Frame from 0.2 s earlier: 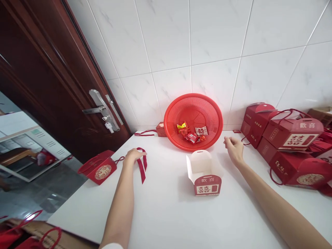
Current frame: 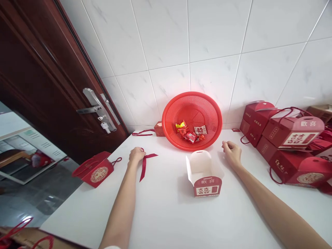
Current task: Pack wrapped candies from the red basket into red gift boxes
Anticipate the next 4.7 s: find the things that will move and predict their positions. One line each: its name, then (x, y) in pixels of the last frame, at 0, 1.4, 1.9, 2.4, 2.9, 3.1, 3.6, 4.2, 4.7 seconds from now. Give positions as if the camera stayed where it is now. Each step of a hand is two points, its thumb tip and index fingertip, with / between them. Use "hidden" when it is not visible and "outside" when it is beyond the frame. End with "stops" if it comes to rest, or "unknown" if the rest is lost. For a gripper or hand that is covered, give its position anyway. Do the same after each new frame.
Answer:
red ribbon: (145, 161) hidden (228, 124) hidden hidden hidden hidden hidden hidden
red ribbon: (143, 133) hidden (219, 132) hidden hidden hidden hidden hidden hidden
right hand: (223, 141)/(224, 149) (225, 135)/(225, 145) (215, 129)/(216, 113) unknown

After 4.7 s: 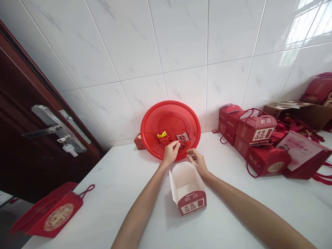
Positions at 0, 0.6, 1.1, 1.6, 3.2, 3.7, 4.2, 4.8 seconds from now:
red LOVE candy packet: (163, 137) (163, 137) (163, 137) (166, 140) (180, 152) (177, 152) (179, 156) (180, 158)
small dark wrapped candy: (182, 143) (187, 154) (186, 154) (186, 155) (192, 154) (190, 155) (187, 157) (187, 156)
left hand: (179, 143)/(183, 142) (167, 153)/(171, 150) (166, 142)/(162, 137) (164, 141)/(166, 139) (180, 156)/(176, 149) (177, 154)/(172, 147) (178, 158)/(176, 151) (179, 155)/(178, 154)

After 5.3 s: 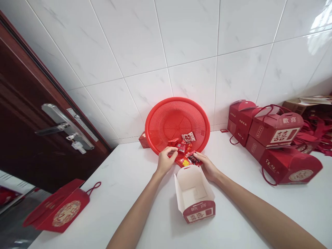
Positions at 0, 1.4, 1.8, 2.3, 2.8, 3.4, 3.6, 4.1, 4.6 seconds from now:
red LOVE candy packet: (187, 161) (188, 161) (188, 160) (188, 160) (187, 159) (188, 160) (190, 155) (197, 152) (199, 171)
small dark wrapped candy: (194, 160) (193, 159) (193, 158) (193, 158) (193, 158) (194, 158) (196, 152) (204, 143) (201, 153)
small red candy with gold lettering: hidden (184, 147) (184, 147) (184, 147) (184, 147) (180, 152) (180, 148) (171, 172) hidden
red and white wrapped candy: (182, 148) (181, 146) (170, 134) (176, 138) (176, 142) stops
left hand: (179, 152)/(179, 150) (183, 149)/(184, 146) (168, 141)/(171, 135) (173, 145)/(178, 147) (183, 151)/(183, 152) (184, 155)/(185, 152) (181, 148)/(182, 145) (175, 153)/(178, 150) (185, 167)/(189, 161)
right hand: (192, 154)/(189, 155) (192, 153)/(189, 154) (193, 152)/(189, 154) (193, 152)/(189, 154) (193, 151)/(189, 153) (194, 152)/(190, 153) (196, 146)/(193, 148) (202, 139)/(200, 144) (194, 157)/(203, 165)

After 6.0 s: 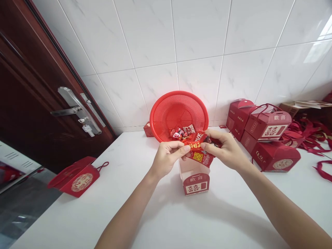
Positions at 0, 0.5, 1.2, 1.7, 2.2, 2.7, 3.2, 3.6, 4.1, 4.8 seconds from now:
red LOVE candy packet: (200, 153) (200, 155) (200, 155) (198, 144) (203, 141) (198, 145) (194, 153) (196, 155) (196, 154) (197, 157)
small dark wrapped candy: (210, 141) (210, 142) (209, 142) (206, 137) (207, 130) (193, 144) (190, 142) (191, 145) (191, 146) (191, 140)
small red candy with gold lettering: (194, 146) (194, 147) (194, 146) (188, 140) (192, 156) (194, 172) stops
left hand: (192, 146)/(189, 156) (192, 147)/(187, 157) (192, 146)/(188, 156) (184, 140)/(185, 147) (189, 152)/(188, 156) (197, 149)/(198, 138) (185, 140)/(184, 138) (189, 145)/(189, 142) stops
right hand: (201, 143)/(203, 147) (199, 144)/(199, 148) (200, 144)/(204, 148) (201, 136)/(200, 140) (204, 131)/(204, 136) (195, 141)/(196, 148) (192, 146)/(194, 151) (193, 148)/(199, 155) (195, 144)/(194, 150) (194, 144)/(198, 151)

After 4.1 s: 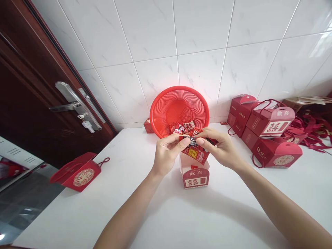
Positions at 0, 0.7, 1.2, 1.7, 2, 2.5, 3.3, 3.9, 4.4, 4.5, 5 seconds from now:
red LOVE candy packet: (197, 150) (197, 153) (201, 159) (209, 134) (200, 141) (196, 140) (199, 144) (199, 143) (195, 130) stops
small dark wrapped candy: (192, 141) (192, 136) (194, 139) (190, 152) hidden hidden hidden hidden hidden hidden hidden
left hand: (190, 138)/(192, 138) (191, 139)/(191, 136) (191, 141)/(191, 134) (187, 148)/(188, 143) (190, 143)/(188, 131) (188, 141)/(185, 129) (190, 143)/(193, 140) (186, 137)/(190, 137) (189, 142)/(187, 130) (188, 141)/(185, 129) (188, 143)/(183, 136)
right hand: (196, 139)/(195, 146) (196, 139)/(199, 147) (198, 142)/(203, 150) (209, 126)/(207, 128) (203, 135)/(197, 126) (203, 133)/(204, 126) (205, 132)/(206, 132) (208, 127)/(211, 130) (204, 134)/(202, 129) (204, 139)/(201, 130) (206, 134)/(204, 133)

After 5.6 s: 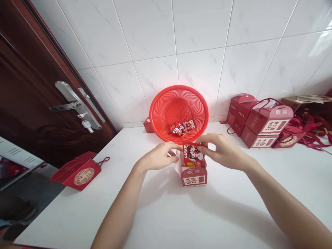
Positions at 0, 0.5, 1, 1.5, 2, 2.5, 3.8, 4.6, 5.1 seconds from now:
red gift box with white interior: (193, 169) (193, 169) (195, 170) (193, 168) (194, 169) (197, 166) (269, 151) (286, 152) (286, 152)
red LOVE candy packet: (193, 155) (194, 163) hidden hidden hidden hidden hidden hidden hidden
left hand: (178, 158)/(192, 154) (182, 159)/(187, 150) (193, 161)/(199, 154) (191, 164)/(192, 148) (191, 164)/(191, 159) (198, 159)/(196, 156) (196, 158)/(192, 163) (195, 163)/(194, 161) (114, 139)/(107, 135)
right hand: (199, 146)/(194, 151) (203, 150)/(201, 152) (197, 163)/(197, 165) (200, 163)/(200, 162) (197, 166)/(195, 151) (189, 167)/(194, 156) (266, 143)/(271, 137) (249, 147)/(246, 141) (230, 162)/(226, 161)

